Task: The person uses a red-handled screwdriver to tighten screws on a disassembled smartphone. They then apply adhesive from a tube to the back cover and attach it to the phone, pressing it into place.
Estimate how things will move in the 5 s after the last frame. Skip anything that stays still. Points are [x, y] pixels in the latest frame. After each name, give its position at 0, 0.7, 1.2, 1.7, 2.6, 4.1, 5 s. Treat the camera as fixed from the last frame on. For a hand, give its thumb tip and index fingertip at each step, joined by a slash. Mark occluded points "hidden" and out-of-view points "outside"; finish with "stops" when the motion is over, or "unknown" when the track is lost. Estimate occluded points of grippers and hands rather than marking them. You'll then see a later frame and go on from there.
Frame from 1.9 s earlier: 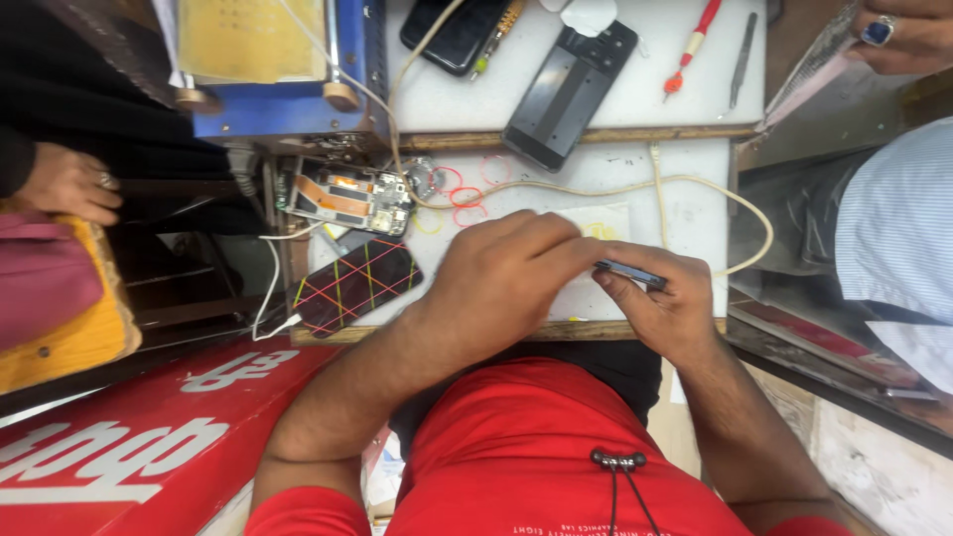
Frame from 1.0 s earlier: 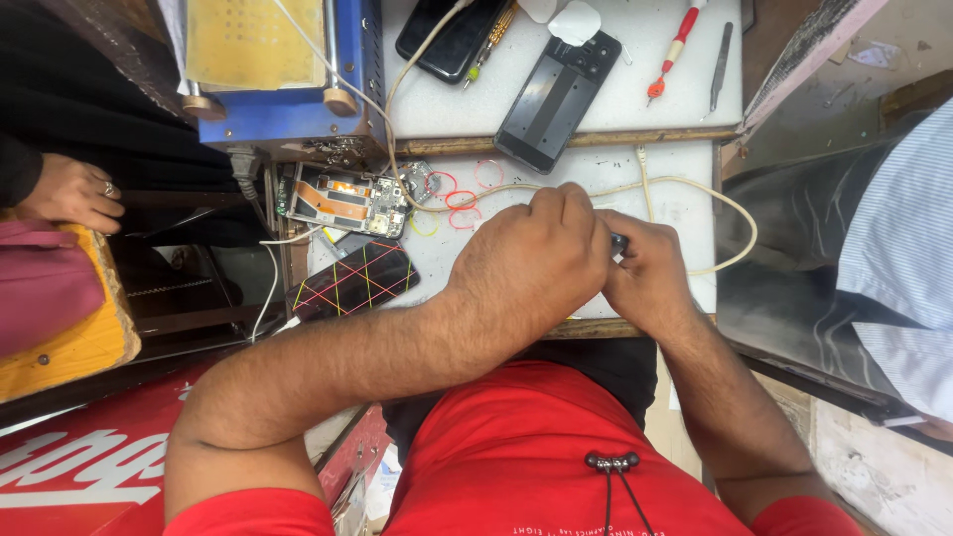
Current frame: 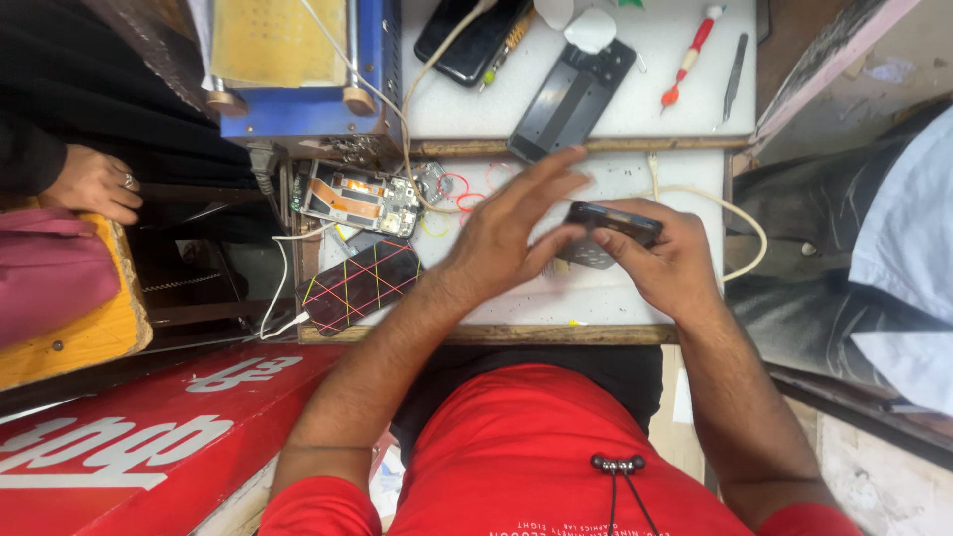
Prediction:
smartphone with open back: [608, 234] [583, 251] [590, 243] [567, 258] [556, 254] [606, 328] [508, 247]
left hand: [574, 238]/[576, 184] [572, 271]/[577, 233] [578, 275]/[566, 234] [512, 242]/[592, 258] [500, 245]/[578, 245] [556, 341]/[607, 341] [461, 243]/[533, 236]
right hand: [598, 237]/[598, 211] [620, 263]/[608, 219] [633, 258]/[614, 230] [592, 250]/[583, 245] [576, 295]/[620, 212] [600, 334]/[604, 300] [616, 289]/[608, 277]

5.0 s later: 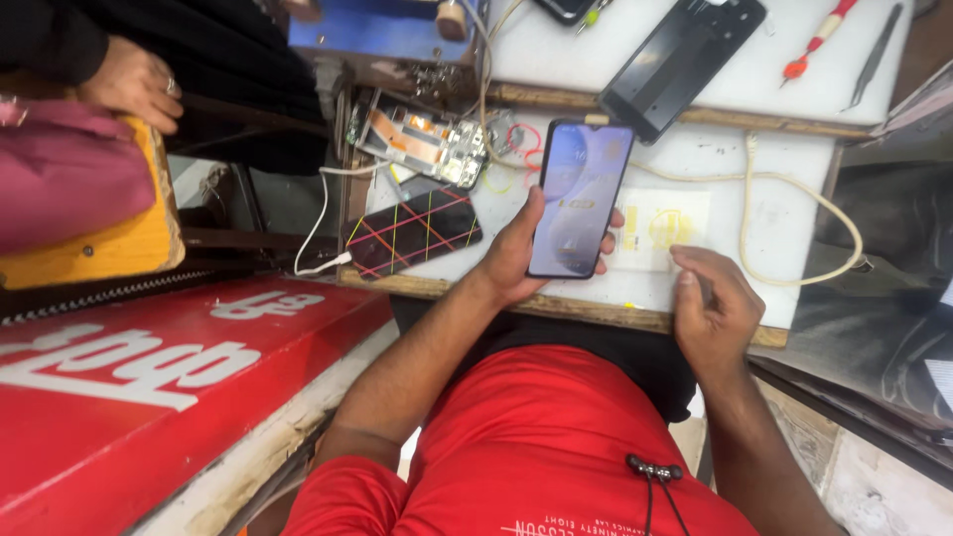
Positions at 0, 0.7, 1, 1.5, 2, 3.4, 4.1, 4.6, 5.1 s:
smartphone with open back: [579, 199] [580, 192] [579, 193] [584, 199] [595, 207] [587, 202] [595, 211] [616, 221] [623, 229]
left hand: [531, 185]/[607, 193] [533, 178]/[608, 188] [537, 170]/[614, 184] [541, 177]/[621, 191] [541, 189]/[624, 199] [527, 189]/[613, 197] [533, 194]/[617, 208] [589, 246]/[598, 202] [601, 255]/[633, 231]
right hand: [686, 267]/[680, 252] [667, 260]/[666, 247] [677, 254]/[673, 240] [675, 269]/[682, 249] [645, 199]/[665, 150] [601, 261]/[661, 173] [629, 230]/[660, 162] [632, 236]/[701, 159] [665, 287]/[656, 229]

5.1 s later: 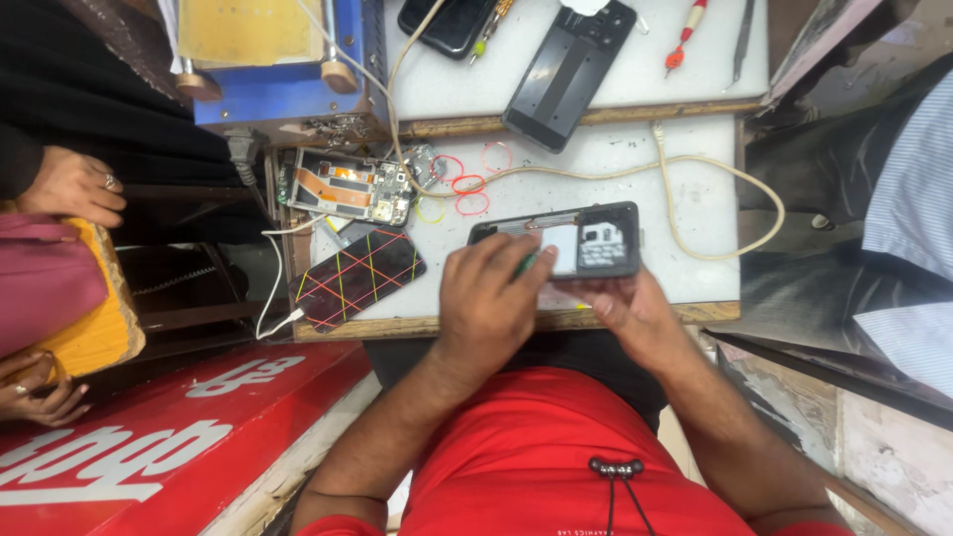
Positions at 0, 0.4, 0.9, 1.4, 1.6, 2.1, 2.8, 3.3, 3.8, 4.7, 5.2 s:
smartphone with open back: [555, 246] [613, 251] [646, 236] [630, 249] [612, 244] [575, 202] [564, 248] [598, 223] [569, 238] stops
black phone back cover: [569, 74] [569, 74] [569, 74] [569, 74] [569, 74] [569, 74] [569, 74] [569, 74] [578, 77] [509, 54] [624, 166]
small white plastic piece: [587, 4] [587, 4] [587, 4] [587, 4] [587, 4] [587, 4] [587, 4] [587, 4] [587, 4] outside outside
left hand: [530, 278]/[549, 250] [556, 273]/[541, 227] [546, 276]/[567, 255] [560, 268]/[553, 270] [570, 286]/[576, 261] [549, 257]/[549, 234] [526, 280]/[527, 220] [575, 261]/[588, 193] [541, 142]/[533, 78] [447, 125]/[449, 97] [540, 239]/[524, 210]
right hand: [601, 295]/[586, 239] [638, 265]/[644, 198] [659, 242]/[661, 160] [637, 255]/[628, 175] [621, 254]/[599, 198] [597, 278]/[595, 213] [715, 212]/[706, 201] [697, 240]/[693, 228] [704, 235]/[701, 225] outside [607, 179]/[597, 146]

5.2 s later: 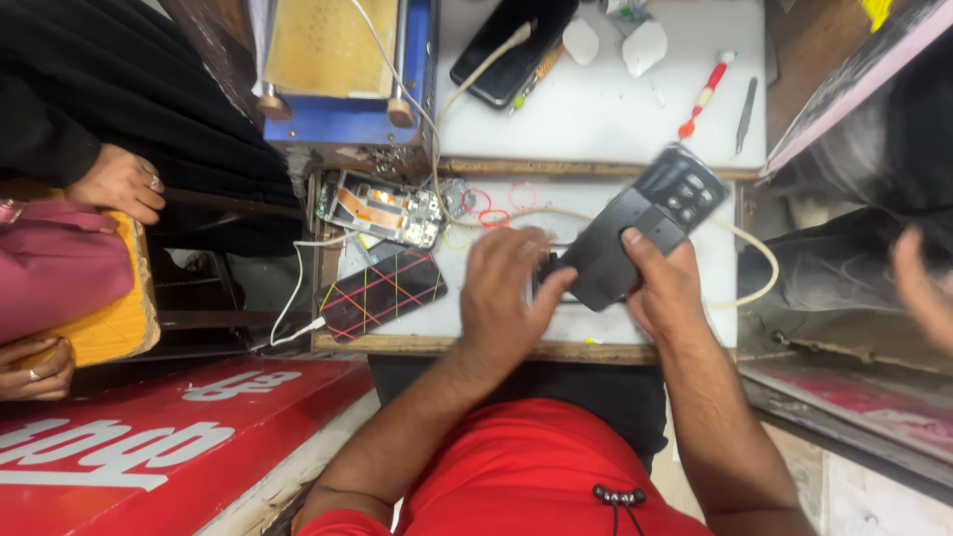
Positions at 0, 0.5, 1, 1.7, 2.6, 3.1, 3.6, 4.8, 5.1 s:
black phone back cover: [643, 228] [597, 327] [583, 347] [569, 362] [597, 346] [628, 331] [621, 332] [475, 317] [470, 310]
left hand: [568, 281]/[558, 254] [556, 254]/[552, 248] [505, 264]/[515, 242] [545, 363]/[539, 335] [501, 351]/[496, 348] [560, 333]/[623, 310] [548, 337]/[617, 309] [434, 337]/[492, 314] [429, 324]/[486, 307]
right hand: [630, 237]/[622, 208] [590, 338]/[580, 317] [578, 359]/[565, 336] [584, 342]/[575, 332] [617, 333]/[609, 322] [654, 325]/[633, 323] [677, 308]/[625, 320] [726, 58]/[736, 34] [699, 122]/[709, 100]

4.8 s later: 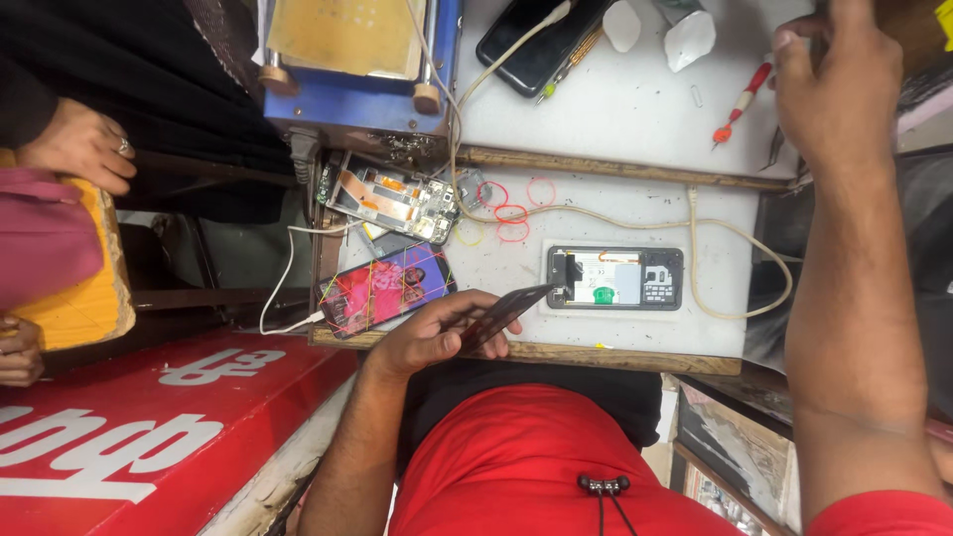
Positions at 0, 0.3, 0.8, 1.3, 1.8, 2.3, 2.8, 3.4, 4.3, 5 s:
black phone back cover: [494, 320] [490, 313] [491, 309] [466, 295] [541, 295] [664, 269] [613, 314] [623, 322] [591, 335] [589, 340]
adhesive tube with green nozzle: [677, 9] [677, 9] outside [736, 23] [597, 315] [507, 297] [471, 312] [498, 289] [619, 305] [614, 307]
left hand: [450, 342]/[507, 311] [447, 329]/[501, 304] [448, 328]/[503, 304] [429, 298]/[490, 273] [531, 314]/[550, 297] [502, 304]/[501, 267] [460, 299]/[464, 269] [468, 286]/[485, 262] [570, 299]/[583, 277] [554, 294]/[579, 279]
right hand: [796, 45]/[814, 17] [739, 111]/[751, 86] [687, 8]/outside [729, 39]/outside [580, 314]/[603, 227] [700, 251]/[685, 228] [683, 265]/[617, 224] [693, 268]/[620, 226] [649, 289]/[572, 245] [651, 296]/[572, 242]

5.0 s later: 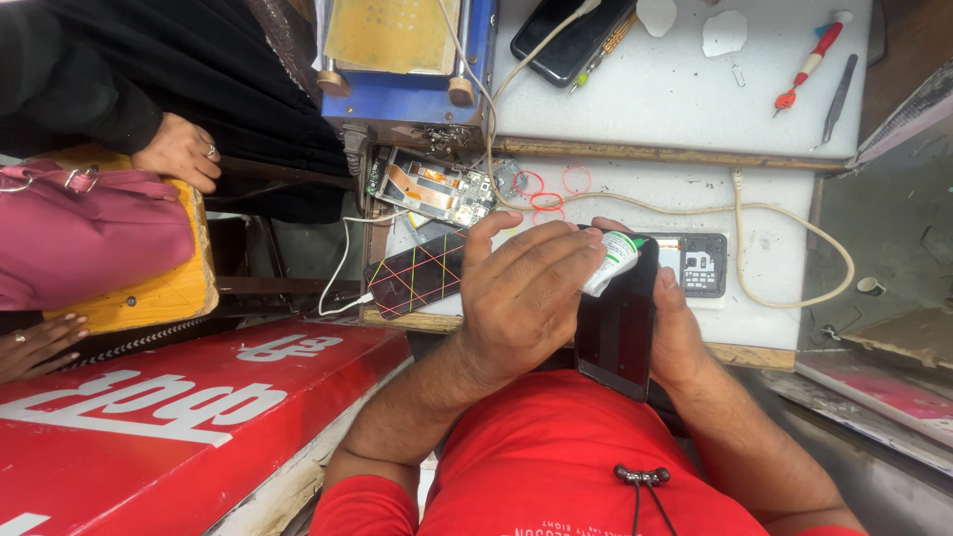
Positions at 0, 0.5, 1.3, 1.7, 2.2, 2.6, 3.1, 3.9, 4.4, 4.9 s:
black phone back cover: [616, 317] [619, 312] [636, 306] [637, 303] [653, 298] [656, 297] [667, 295] [678, 289] [686, 279] [693, 264]
adhesive tube with green nozzle: [612, 259] [603, 249] [590, 238] [576, 237] [578, 244] [585, 250] [591, 265] [595, 289] [595, 298] [596, 303]
left hand: [575, 265]/[594, 247] [570, 267]/[589, 237] [553, 255]/[576, 231] [537, 255]/[561, 230] [541, 260]/[561, 240] [552, 258]/[568, 242] [558, 273]/[575, 257] [559, 291]/[581, 277] [563, 301]/[582, 287] [562, 306]/[581, 295]
right hand: [675, 271]/[603, 225] [678, 270]/[626, 210] [700, 265]/[660, 193] [699, 270]/[666, 194] [724, 248]/[676, 184] [728, 248]/[678, 185] [746, 249]/[687, 188] [761, 243]/[703, 188] [774, 236]/[715, 184] [786, 221]/[726, 167]

